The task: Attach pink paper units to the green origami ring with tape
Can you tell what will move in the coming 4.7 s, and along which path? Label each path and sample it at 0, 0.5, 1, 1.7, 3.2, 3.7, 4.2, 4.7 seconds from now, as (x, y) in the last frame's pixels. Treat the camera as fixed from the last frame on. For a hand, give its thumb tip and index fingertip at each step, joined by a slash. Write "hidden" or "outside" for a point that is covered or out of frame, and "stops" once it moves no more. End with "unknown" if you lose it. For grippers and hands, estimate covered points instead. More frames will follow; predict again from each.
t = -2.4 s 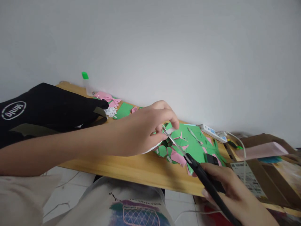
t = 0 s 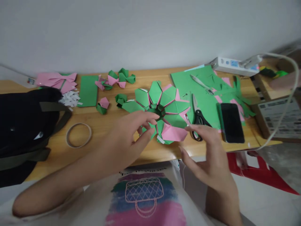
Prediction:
small piece of white tape: (188, 121) (191, 122) (185, 115) (173, 130) (168, 132) (169, 131) (165, 133) (164, 134)
pink folded paper unit: (174, 133) (173, 133) (172, 139) (173, 140) (171, 142) (173, 142) (168, 144) (168, 143)
left hand: (151, 129)/(159, 121) (164, 128)/(166, 121) (163, 132)/(165, 122) (166, 133)/(167, 124) (167, 135)/(168, 125) (170, 135)/(169, 124) (164, 136)/(164, 125) (162, 136)/(164, 126)
right hand: (183, 147)/(187, 128) (178, 141)/(193, 121) (177, 142)/(184, 117) (176, 129)/(180, 136) (170, 131)/(176, 138) (174, 128)/(181, 132) (173, 132)/(172, 140) (172, 131)/(167, 137)

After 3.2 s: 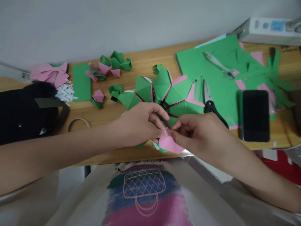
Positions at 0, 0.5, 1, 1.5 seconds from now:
left hand: (165, 135)/(168, 123) (168, 137)/(169, 123) (161, 137)/(163, 122) (158, 138)/(163, 124)
right hand: (170, 131)/(176, 140) (175, 127)/(182, 133) (173, 132)/(171, 143) (171, 131)/(165, 139)

